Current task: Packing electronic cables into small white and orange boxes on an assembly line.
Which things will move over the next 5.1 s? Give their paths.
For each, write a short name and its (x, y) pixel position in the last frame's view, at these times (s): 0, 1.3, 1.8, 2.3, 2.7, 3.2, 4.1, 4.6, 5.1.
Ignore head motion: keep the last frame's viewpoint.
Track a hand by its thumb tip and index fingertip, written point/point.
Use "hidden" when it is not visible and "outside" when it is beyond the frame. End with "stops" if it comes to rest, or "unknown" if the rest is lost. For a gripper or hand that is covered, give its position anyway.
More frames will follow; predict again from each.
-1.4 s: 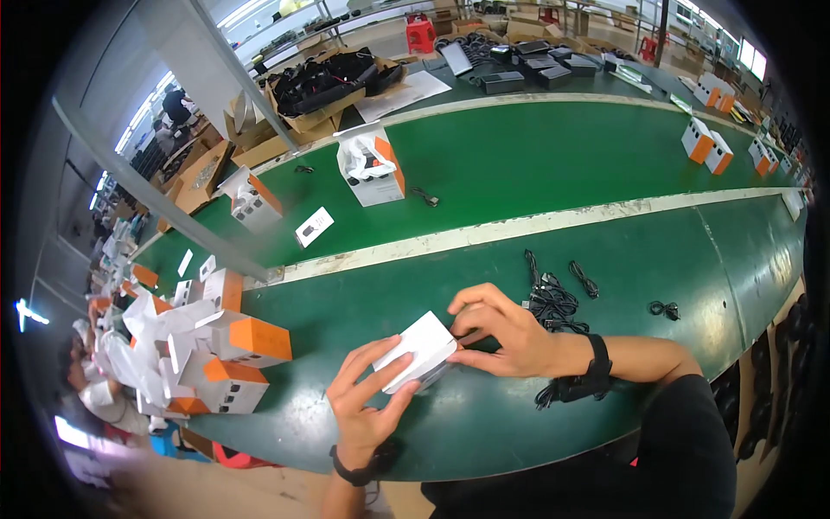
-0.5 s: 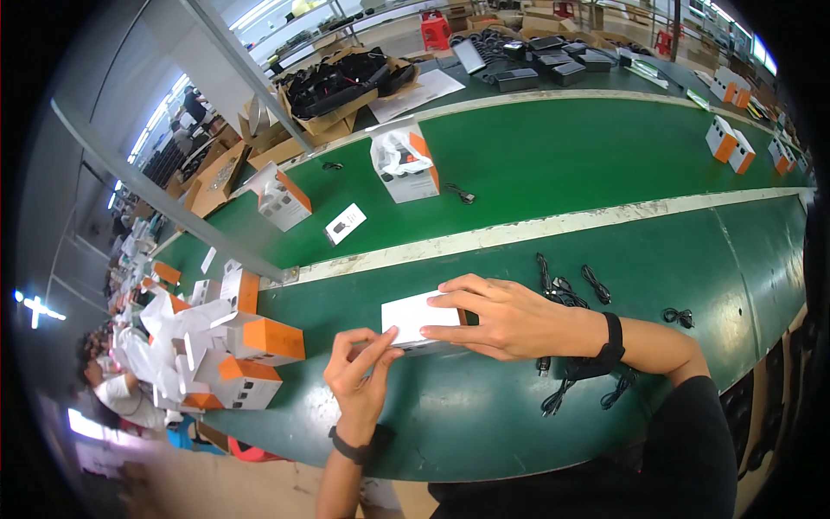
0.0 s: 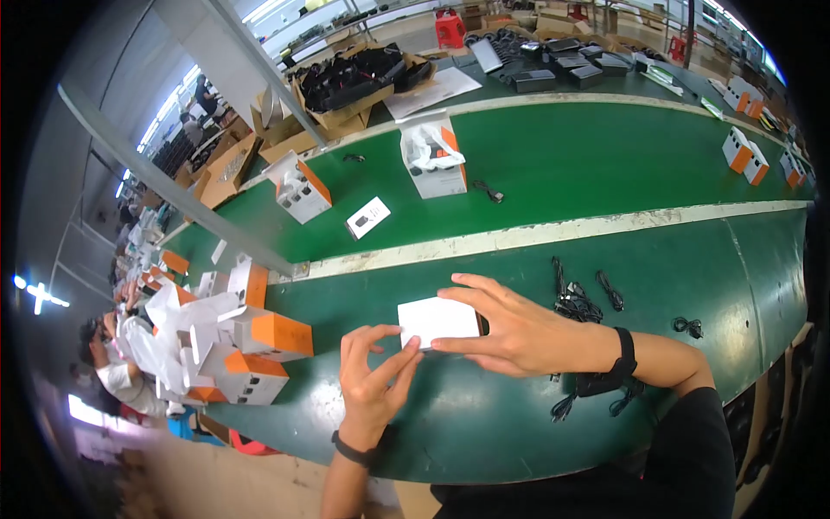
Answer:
white and orange box: (440, 322) (666, 139) stops
white and orange box: (434, 158) (396, 410) (359, 409) (374, 406) (375, 398) (388, 408) (466, 312) (614, 139) (614, 139)
coiled black cable: (489, 191) (512, 195) (476, 315) (361, 417) (373, 400) hidden hidden hidden hidden
white printed leaflet: (368, 217) (368, 217) (368, 217) (368, 217) (368, 217) (368, 217) (368, 217) (467, 199) (353, 213)
left hand: (416, 356)/(419, 341) (432, 400)/(398, 353) (418, 383)/(393, 359) (416, 392)/(389, 367) (397, 392)/(383, 370) (411, 407)/(405, 385) (401, 369)/(389, 314) (469, 211)/(436, 184) (362, 227)/(346, 213)
right hand: (479, 350)/(434, 344) (524, 211)/(520, 194) (509, 309)/(485, 290) (445, 413)/(411, 392) (441, 399)/(421, 374) (466, 424)/(449, 405) (496, 318)/(502, 282) (592, 191)/(602, 156) (588, 208)/(591, 179)

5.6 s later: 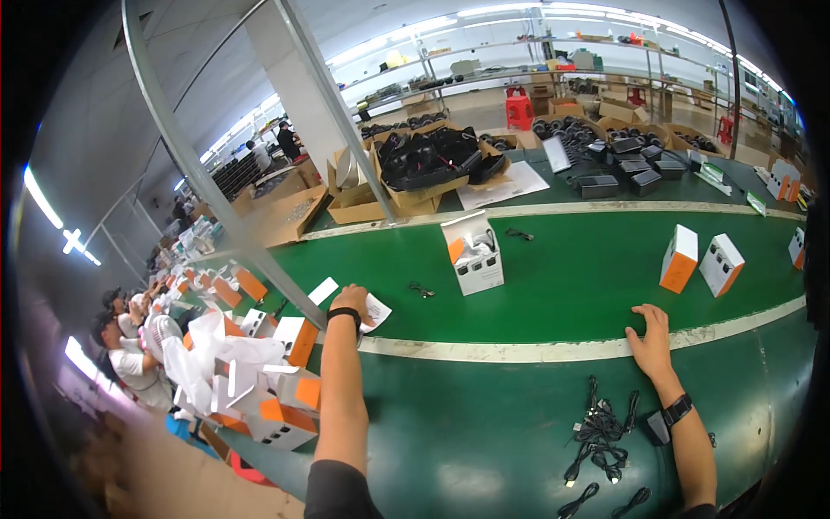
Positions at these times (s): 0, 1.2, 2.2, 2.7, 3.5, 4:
white and orange box: (475, 257) (475, 257) (475, 257) (475, 257) (505, 355) (437, 440)
coiled black cable: (520, 235) (520, 235) (574, 247) (625, 344) (682, 408) (478, 451)
white printed leaflet: (371, 309) (380, 282) hidden hidden hidden hidden
white printed leaflet: (375, 315) (380, 278) hidden hidden hidden hidden
small white card: (323, 291) (380, 281) hidden hidden hidden hidden
left hand: (367, 326)/(364, 298) (388, 300)/(375, 281) outside (454, 409)/(425, 360) (492, 385)/(470, 340) (464, 440)/(430, 403)
right hand: (633, 332)/(638, 310) (581, 278)/(587, 249) (588, 244)/(581, 226) (624, 347)/(625, 324) (648, 409)/(660, 378) (491, 452)/(478, 430)

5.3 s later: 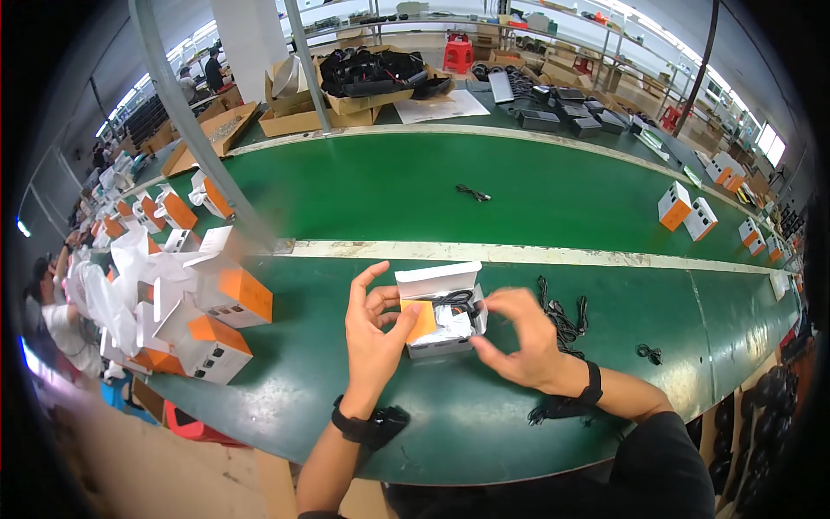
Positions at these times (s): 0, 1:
white and orange box: (440, 315) (421, 322)
left hand: (419, 305)/(392, 268) (434, 362)/(443, 319)

